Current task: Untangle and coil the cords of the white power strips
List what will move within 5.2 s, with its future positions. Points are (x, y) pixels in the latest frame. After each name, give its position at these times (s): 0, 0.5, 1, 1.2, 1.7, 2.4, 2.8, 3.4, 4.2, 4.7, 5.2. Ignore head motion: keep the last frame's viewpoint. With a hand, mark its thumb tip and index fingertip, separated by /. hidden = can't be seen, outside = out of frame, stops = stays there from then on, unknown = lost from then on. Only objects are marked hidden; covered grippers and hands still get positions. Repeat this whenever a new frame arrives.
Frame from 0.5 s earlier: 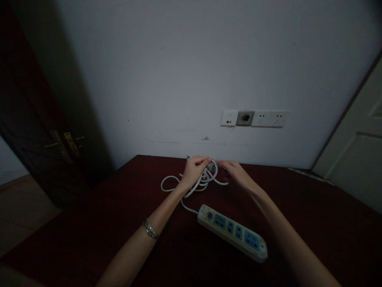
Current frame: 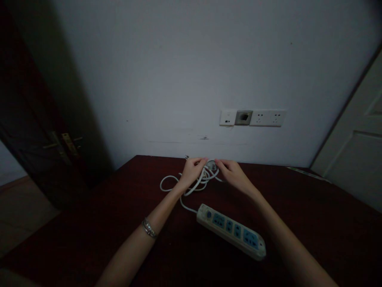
left hand: (209, 160)/(211, 165) (210, 164)/(206, 173) (210, 165)/(206, 172) (210, 164)/(210, 169) (209, 169)/(216, 166) (211, 173)/(212, 166) (208, 171)/(208, 166) (192, 156)/(194, 152) (229, 189)/(229, 177) (202, 175)/(202, 185) (196, 193)/(203, 187)
right hand: (215, 161)/(215, 172) (215, 161)/(217, 173) (215, 160)/(215, 171) (217, 159)/(219, 171) (215, 162)/(220, 171) (215, 163)/(217, 174) (215, 164)/(217, 173) (222, 170)/(221, 170) (246, 143)/(248, 143) (295, 149)/(306, 149) (277, 143)/(286, 149)

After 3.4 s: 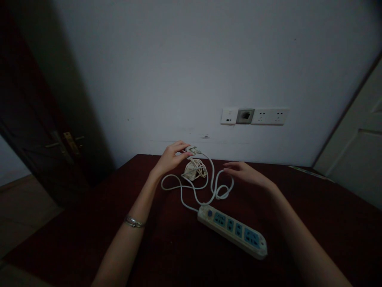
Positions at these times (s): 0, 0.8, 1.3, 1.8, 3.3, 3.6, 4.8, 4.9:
left hand: (193, 154)/(194, 150) (230, 188)/(230, 176) (202, 174)/(202, 184) (197, 191)/(203, 185) (199, 151)/(200, 155) (207, 155)/(204, 162) (200, 158)/(199, 158) (201, 158)/(200, 158)
right hand: (223, 169)/(222, 169) (247, 142)/(249, 142) (298, 148)/(309, 148) (280, 142)/(289, 148) (241, 143)/(236, 153) (228, 162)/(233, 174) (219, 169)/(215, 171) (216, 170)/(213, 172)

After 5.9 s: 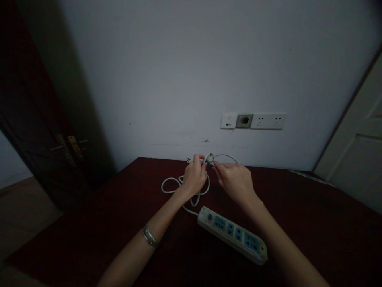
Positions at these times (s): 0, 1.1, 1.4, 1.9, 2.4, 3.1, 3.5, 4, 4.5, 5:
left hand: (205, 164)/(205, 160) (210, 164)/(205, 153) (209, 164)/(206, 154) (208, 166)/(210, 155) (206, 163)/(200, 158) (207, 170)/(211, 167) (208, 174)/(211, 168) (210, 174)/(210, 168) (208, 165)/(203, 163) (208, 164)/(199, 161)
right hand: (216, 168)/(214, 165) (216, 168)/(212, 163) (216, 169)/(212, 163) (212, 169)/(210, 163) (213, 167)/(212, 162) (212, 170)/(210, 169) (213, 171)/(208, 170) (215, 171)/(208, 171) (220, 167)/(222, 173) (221, 167)/(220, 173)

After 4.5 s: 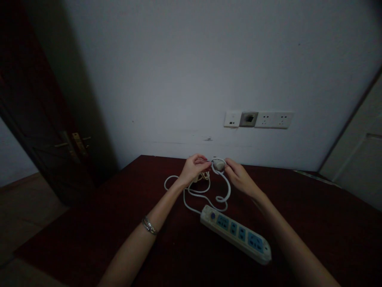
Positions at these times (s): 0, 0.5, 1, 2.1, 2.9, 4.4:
left hand: (212, 163)/(206, 161) (212, 162)/(203, 160) (210, 163)/(206, 160) (228, 177)/(222, 162) (225, 180)/(224, 168) (215, 183)/(213, 171)
right hand: (224, 166)/(226, 171) (226, 166)/(224, 171) (227, 170)/(222, 158) (222, 160)/(217, 162) (244, 147)/(234, 148) (307, 128)/(278, 129)

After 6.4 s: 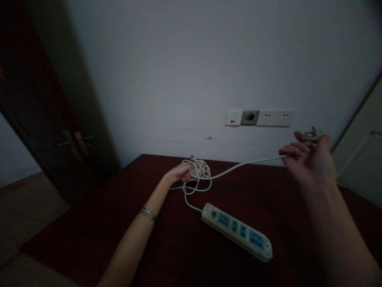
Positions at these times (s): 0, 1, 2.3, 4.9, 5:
white power strip with blue sockets and cord: (236, 230) (243, 242) (252, 211) (301, 215) (294, 216)
left hand: (195, 169)/(199, 169) (233, 173)/(234, 177) (173, 146)/(175, 149) unknown
right hand: (333, 135)/(300, 135) (254, 138)/(236, 144) (235, 193)/(233, 182) (275, 184)/(275, 180) (270, 186)/(269, 181)

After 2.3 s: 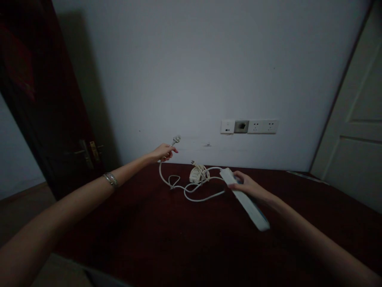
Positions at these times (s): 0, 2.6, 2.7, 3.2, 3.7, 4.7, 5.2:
white power strip with blue sockets and cord: (244, 199) (290, 209) (284, 210) (269, 222) stops
right hand: (228, 186)/(228, 178) (266, 182)/(266, 179) (262, 184)/(262, 181) (248, 196)/(248, 192) (223, 167)/(221, 165) (266, 162)/(267, 166) unknown

